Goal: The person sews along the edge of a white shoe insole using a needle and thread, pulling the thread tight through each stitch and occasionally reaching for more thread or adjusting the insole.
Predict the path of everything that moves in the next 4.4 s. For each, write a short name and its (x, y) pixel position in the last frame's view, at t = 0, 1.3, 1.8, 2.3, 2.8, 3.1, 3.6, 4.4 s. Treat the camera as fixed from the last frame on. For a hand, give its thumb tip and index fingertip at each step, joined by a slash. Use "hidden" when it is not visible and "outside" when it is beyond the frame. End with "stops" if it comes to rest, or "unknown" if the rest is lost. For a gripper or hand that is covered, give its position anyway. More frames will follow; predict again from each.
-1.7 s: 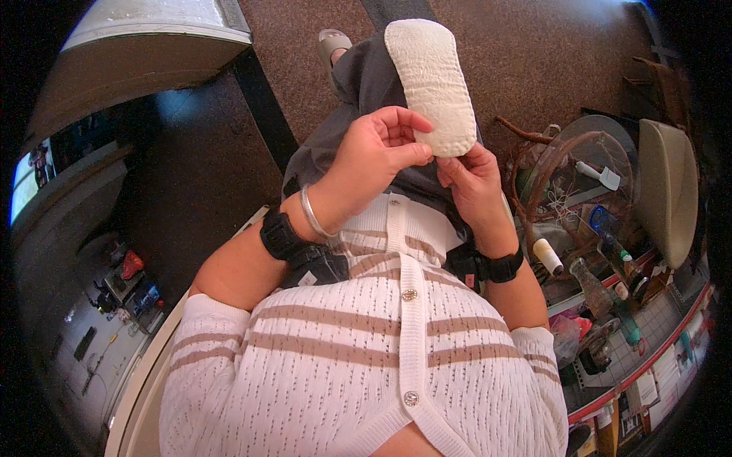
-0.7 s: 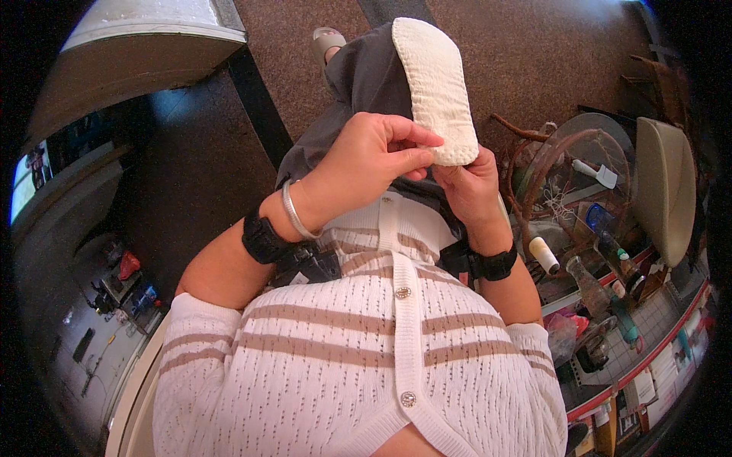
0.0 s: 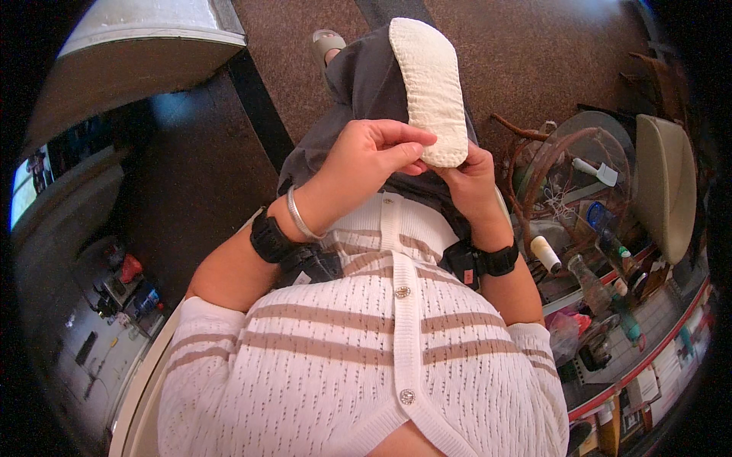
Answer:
white fabric shoe insole: (432, 93) (423, 88) (419, 81) (419, 79) (413, 84) stops
sewing needle with white thread: hidden hidden hidden hidden (492, 182) (550, 225) (454, 154) (449, 154)
left hand: (421, 148)/(435, 140) (413, 144)/(418, 134) (410, 143)/(407, 138) (403, 140)/(390, 126) (392, 140)/(391, 129) (393, 139)/(389, 132) (395, 141)/(395, 138) (392, 140)/(394, 139)
right hand: (429, 158)/(427, 139) (453, 137)/(460, 127) (421, 156)/(425, 149) (419, 152)/(419, 150) (611, 217)/(607, 203) (675, 326)/(678, 317) (466, 159)/(468, 155) (428, 171)/(422, 158)

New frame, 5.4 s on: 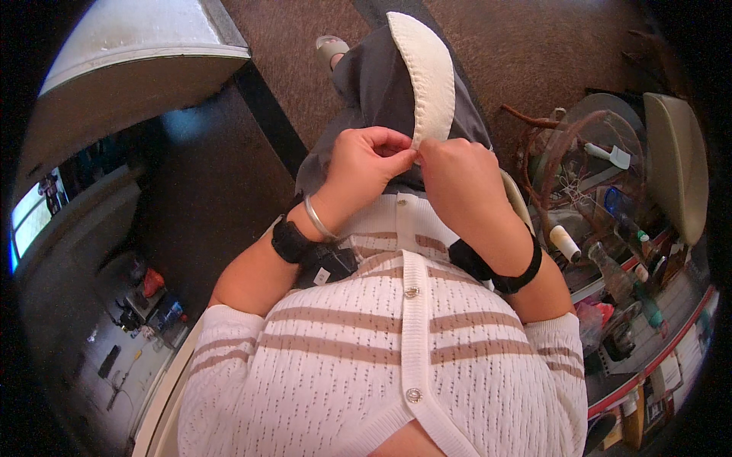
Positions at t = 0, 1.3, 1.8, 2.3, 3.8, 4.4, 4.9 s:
sewing needle with white thread: hidden hidden (465, 138) (491, 135) hidden hidden hidden
left hand: (415, 154)/(411, 147) (396, 140)/(403, 143) (401, 140)/(406, 141) (408, 144)/(408, 146) (412, 147)/(415, 136) (417, 146)/(420, 134) (421, 149)/(426, 137)
right hand: (430, 163)/(434, 168) (441, 151)/(421, 136) (472, 142)/(472, 136) (545, 117)/(537, 114) (439, 157)/(432, 152) stops

